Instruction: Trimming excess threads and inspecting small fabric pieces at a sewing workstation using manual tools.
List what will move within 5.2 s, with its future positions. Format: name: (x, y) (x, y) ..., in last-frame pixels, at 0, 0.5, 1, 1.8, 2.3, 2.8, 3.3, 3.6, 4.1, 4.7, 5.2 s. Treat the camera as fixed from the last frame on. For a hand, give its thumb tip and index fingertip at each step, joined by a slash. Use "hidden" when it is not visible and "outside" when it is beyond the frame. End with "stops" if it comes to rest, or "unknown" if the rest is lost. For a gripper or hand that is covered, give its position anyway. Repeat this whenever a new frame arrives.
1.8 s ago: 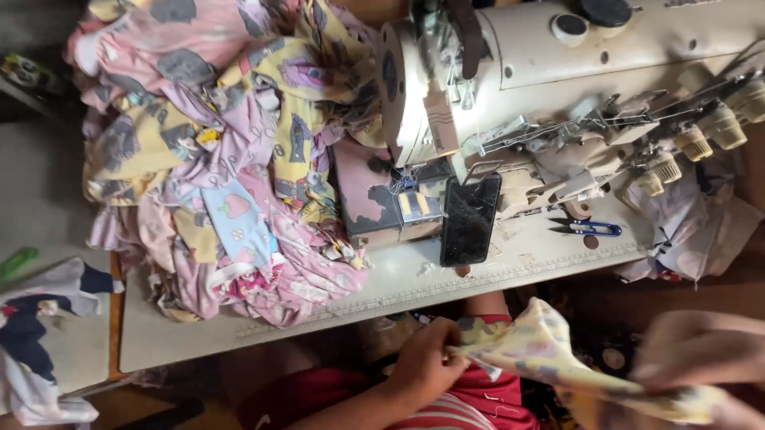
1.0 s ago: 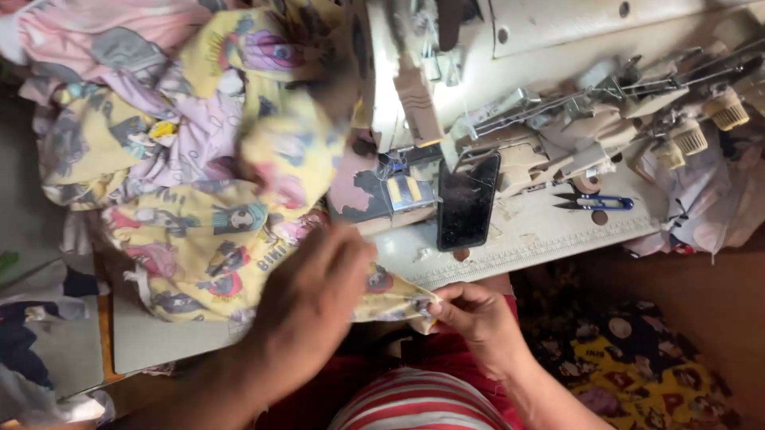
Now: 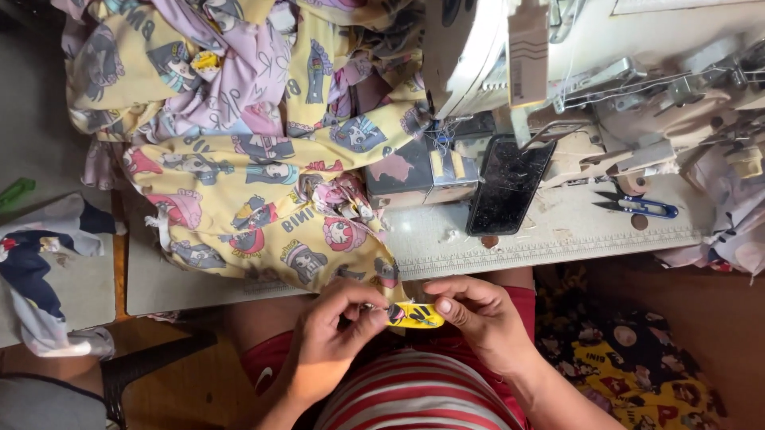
pale yellow cartoon-print garment: (263, 209) (261, 208) (259, 207) (237, 185) (244, 168) (225, 175) (227, 183) (233, 182) (235, 178) (224, 171) (212, 178)
left hand: (389, 319)/(386, 305) (380, 306)/(390, 302) (390, 322)/(396, 307) (429, 123)/(418, 128) (411, 143)/(415, 149) (361, 122)/(360, 122) (409, 115)/(405, 105) (413, 106)/(409, 93) (417, 104)/(412, 72) (410, 73)/(405, 71) (406, 112)/(395, 114)
right hand: (438, 305)/(427, 289) (423, 345)/(421, 317) (431, 330)/(425, 301) (436, 190)/(423, 208) (394, 199)/(389, 221) (386, 194)/(377, 211) (450, 176)/(432, 215) (453, 177)/(432, 205) (442, 177)/(447, 164) (446, 184)/(448, 157) (478, 201)/(469, 183)

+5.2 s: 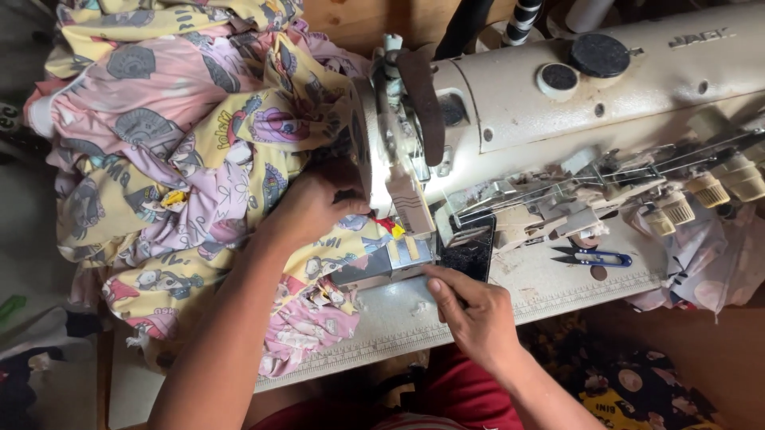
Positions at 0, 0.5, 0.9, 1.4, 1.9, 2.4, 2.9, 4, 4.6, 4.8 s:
pale yellow cartoon-print garment: (191, 293) (195, 302) (202, 299) (194, 290) (198, 287) (196, 291) (203, 297) (211, 288) (188, 304) (192, 339)
left hand: (365, 209)/(357, 209) (385, 245)/(369, 254) (386, 265)/(402, 255) (361, 220)/(359, 220) (369, 259)/(372, 262) (376, 255)/(366, 266) (387, 271)/(385, 265) (371, 211)/(367, 218) (320, 193)/(310, 191) (319, 274)/(306, 247)
right hand: (434, 288)/(427, 269) (388, 254)/(379, 249) (395, 295)/(392, 296) (391, 283)/(384, 275) (394, 296)/(394, 280) (394, 281)/(390, 269) (402, 280)/(397, 264) unknown

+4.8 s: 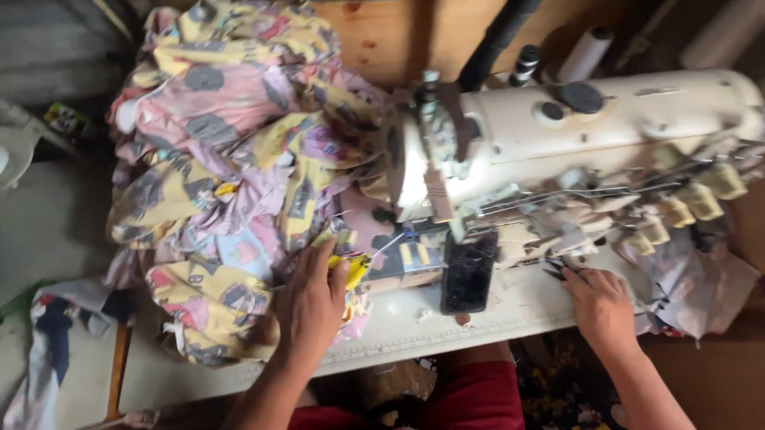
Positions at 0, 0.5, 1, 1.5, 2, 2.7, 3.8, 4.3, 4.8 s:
pale yellow cartoon-print garment: (227, 311) (231, 308) (232, 314) (234, 316) (238, 311) (245, 320) (297, 345) (313, 369) (259, 294)
blue thread snips: (574, 275) (421, 279) (401, 276) (403, 303) (409, 300) (441, 322) (557, 284) stops
left hand: (343, 263)/(333, 239) (355, 267)/(347, 280) (351, 276)/(362, 285) (382, 310)/(388, 294) (384, 314)/(377, 313) (415, 362)/(403, 367) (351, 384)/(244, 299) (181, 355)/(204, 324) (405, 362)/(404, 362)
right hand: (571, 287)/(566, 271) (410, 290)/(419, 271) (375, 286)/(388, 257) (370, 320)/(385, 310) (403, 310)/(413, 291) (434, 327)/(441, 316) (349, 342)/(343, 323) (465, 358)/(460, 344) (421, 325)/(409, 324)

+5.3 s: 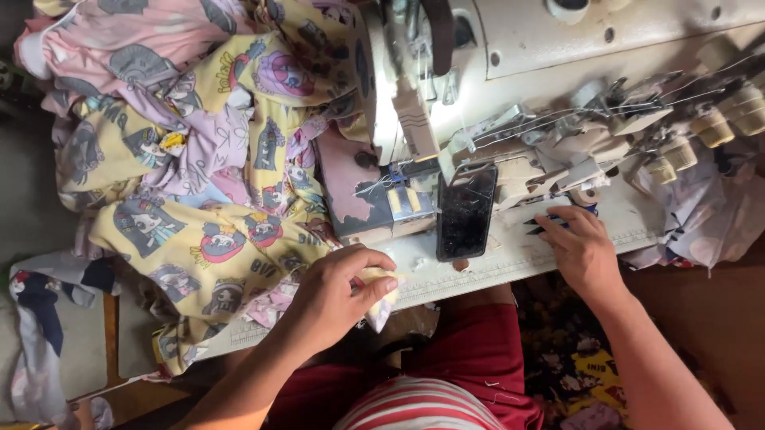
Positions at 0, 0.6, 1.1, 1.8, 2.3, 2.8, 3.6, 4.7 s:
blue thread snips: (562, 220) (452, 303) (607, 220) stops
left hand: (393, 283)/(390, 269) (425, 277)/(423, 280) (425, 293)/(422, 291) (370, 321)/(374, 317) (347, 338)/(342, 325) (385, 368)/(379, 352) (352, 383)/(345, 367) (344, 372)/(345, 357)
right hand: (546, 234)/(539, 218) (447, 282)/(439, 280) (512, 254)/(518, 238) (428, 311)/(416, 312) (409, 332)/(414, 352) (406, 338)/(420, 365) (401, 401)/(389, 368) (387, 373)/(383, 356)

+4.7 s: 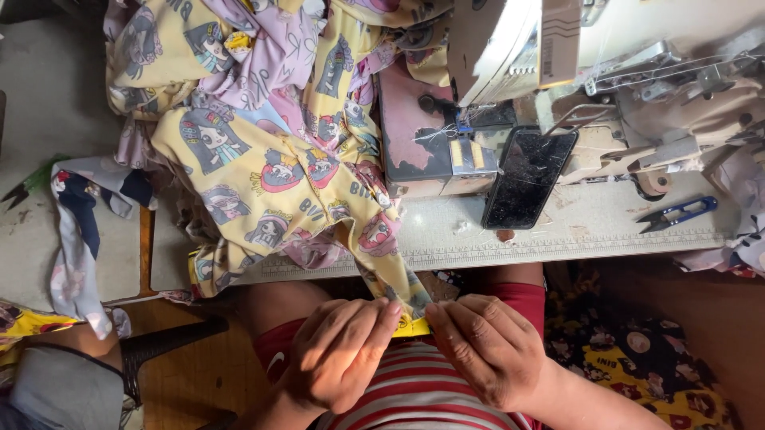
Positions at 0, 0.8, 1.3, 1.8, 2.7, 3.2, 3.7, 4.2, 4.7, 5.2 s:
pale yellow cartoon-print garment: (269, 189) (267, 188) (268, 188) (266, 191) (256, 170) (250, 170) (246, 170) (254, 164) (240, 156) (248, 149)
left hand: (390, 316)/(392, 302) (398, 322)/(405, 316) (389, 319)/(392, 302) (374, 334)/(383, 308) (434, 100)/(429, 105) (426, 95)/(430, 69) (446, 80)/(436, 80) (430, 65)/(431, 53) (436, 110)/(430, 98) (436, 127)/(415, 117)
right hand: (430, 326)/(431, 307) (426, 340)/(425, 314) (437, 326)/(438, 307) (448, 317)/(447, 297) (458, 166)/(449, 207) (467, 170)/(453, 208) (461, 166)/(477, 184) (461, 172)/(462, 152) (468, 204)/(473, 181) (475, 145)/(460, 122)

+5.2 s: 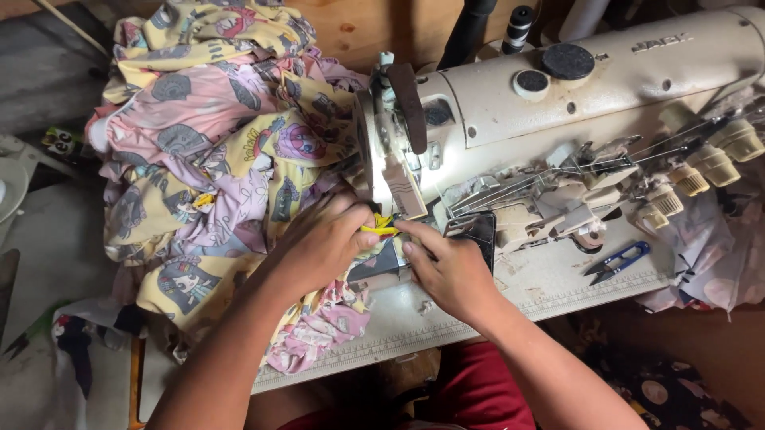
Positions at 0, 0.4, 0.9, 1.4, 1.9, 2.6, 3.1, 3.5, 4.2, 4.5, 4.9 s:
pale yellow cartoon-print garment: (221, 287) (219, 291) (229, 301) (229, 304) (228, 297) (228, 303) (227, 301) (236, 297) (230, 303) (238, 296) (276, 287)
left hand: (378, 238)/(363, 230) (392, 240)/(372, 244) (335, 290)/(330, 268) (385, 238)/(392, 240) (382, 227)/(381, 222) (385, 243)/(387, 247) (377, 240)/(384, 234) (370, 223)/(372, 225) (374, 222)/(374, 230) (362, 255)/(350, 241) (327, 273)/(322, 258)
right hand: (412, 248)/(398, 231) (385, 250)/(385, 254) (405, 271)/(413, 295) (404, 273)/(397, 270) (408, 253)/(404, 264) (394, 261)/(388, 260) (406, 294)/(401, 282) (402, 265)/(397, 254) (401, 258)/(396, 257) (406, 279)/(401, 277) (401, 275)/(400, 282)

